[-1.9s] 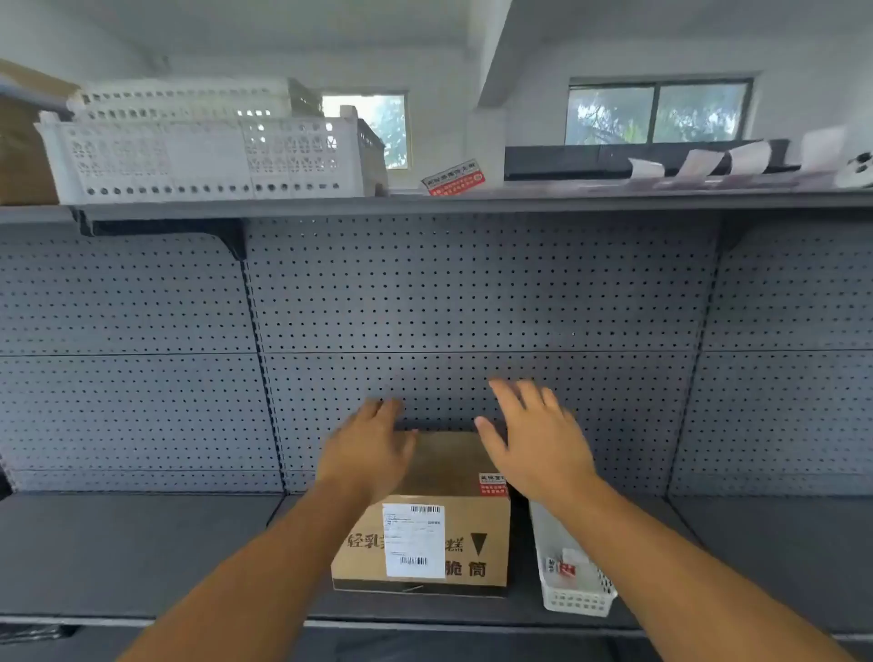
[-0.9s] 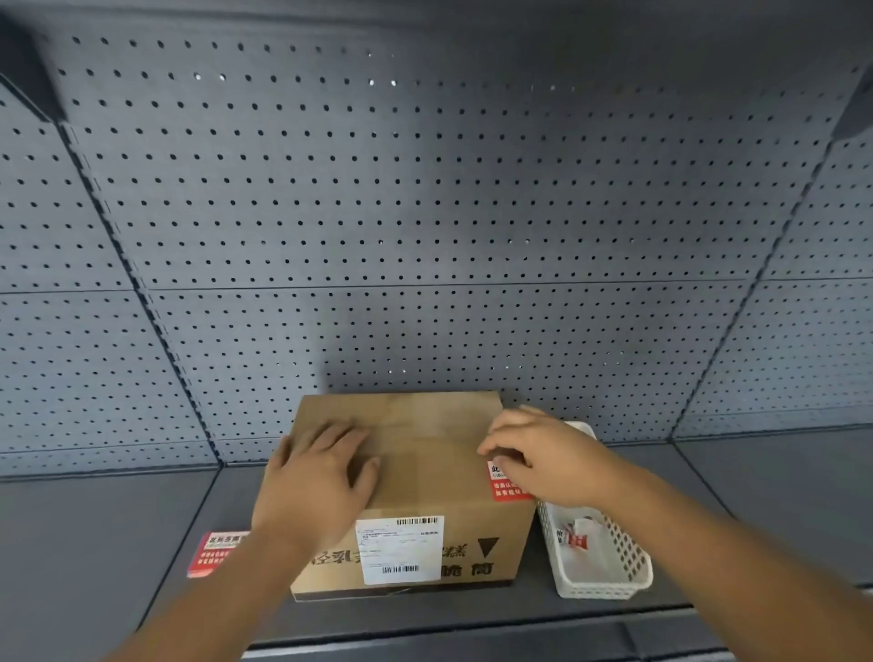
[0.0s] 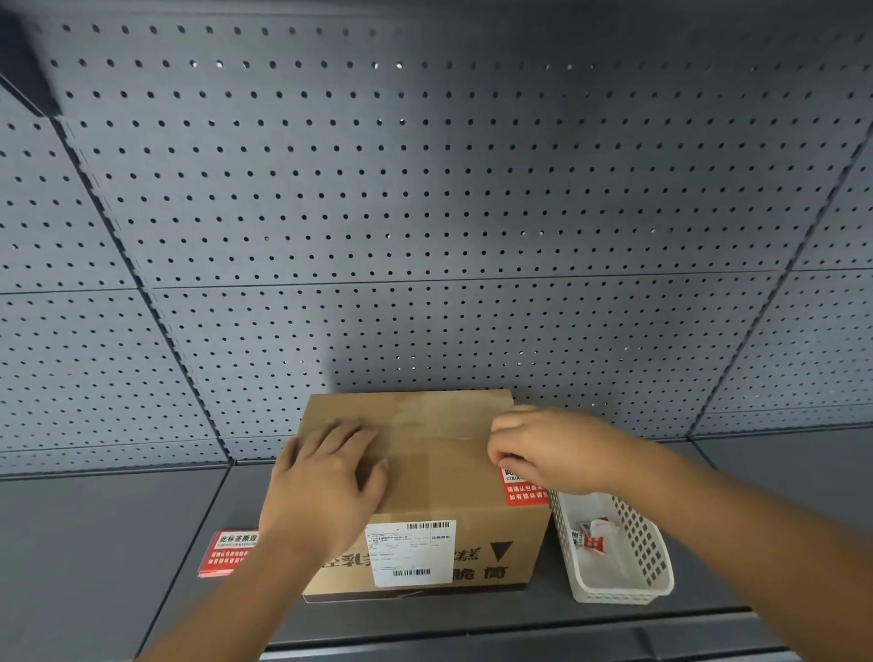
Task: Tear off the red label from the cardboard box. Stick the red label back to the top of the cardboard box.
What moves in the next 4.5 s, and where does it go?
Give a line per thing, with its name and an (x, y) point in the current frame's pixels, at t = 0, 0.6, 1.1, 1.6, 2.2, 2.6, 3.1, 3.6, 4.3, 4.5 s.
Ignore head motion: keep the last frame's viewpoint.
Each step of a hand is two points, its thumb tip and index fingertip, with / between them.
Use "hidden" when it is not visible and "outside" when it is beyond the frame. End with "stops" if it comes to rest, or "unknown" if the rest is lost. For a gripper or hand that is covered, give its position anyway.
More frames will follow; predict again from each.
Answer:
red and white sticker label: (524, 490) (524, 486) (524, 488) (525, 489) (530, 488) (548, 478) (574, 483) (602, 437) (440, 458) (425, 419)
left hand: (382, 461)/(376, 430) (381, 459)/(375, 429) (381, 459)/(375, 428) (381, 458)/(375, 429) (383, 458)/(376, 427) (382, 460)/(375, 429) (384, 460)/(377, 430) (380, 465)/(375, 444) (446, 419)/(436, 423) (409, 391)/(407, 401)
right hand: (501, 459)/(504, 465) (508, 458)/(484, 452) (505, 460)/(501, 464) (502, 459)/(506, 458) (521, 461)/(522, 462) (562, 449)/(561, 458) (592, 455)/(587, 462) (610, 421)/(613, 436) (447, 411)/(449, 414) (420, 387)/(422, 382)

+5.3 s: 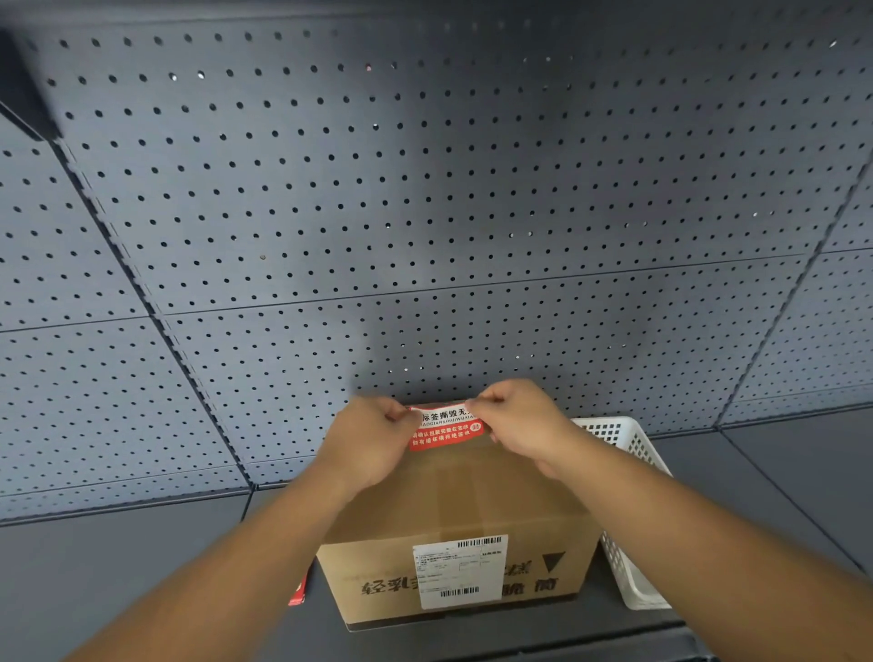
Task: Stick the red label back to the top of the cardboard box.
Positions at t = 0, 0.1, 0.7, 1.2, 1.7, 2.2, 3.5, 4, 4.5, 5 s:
red and white sticker label: (446, 426) (448, 434) (448, 451) stops
left hand: (415, 408)/(415, 431) (417, 414)/(411, 444) (420, 430)/(399, 460) (419, 433)/(397, 457) (418, 445)/(439, 436) (411, 448)/(412, 447) (458, 550)/(438, 454) (456, 551)/(439, 431) (457, 549)/(429, 432) (459, 541)/(417, 440)
right hand: (469, 399)/(469, 417) (468, 405)/(475, 428) (471, 420)/(480, 435) (471, 424)/(480, 432) (467, 446)/(451, 444) (481, 447)/(472, 427) (483, 484)/(465, 451) (451, 474)/(444, 428) (472, 475)/(469, 430) (470, 472)/(476, 422)

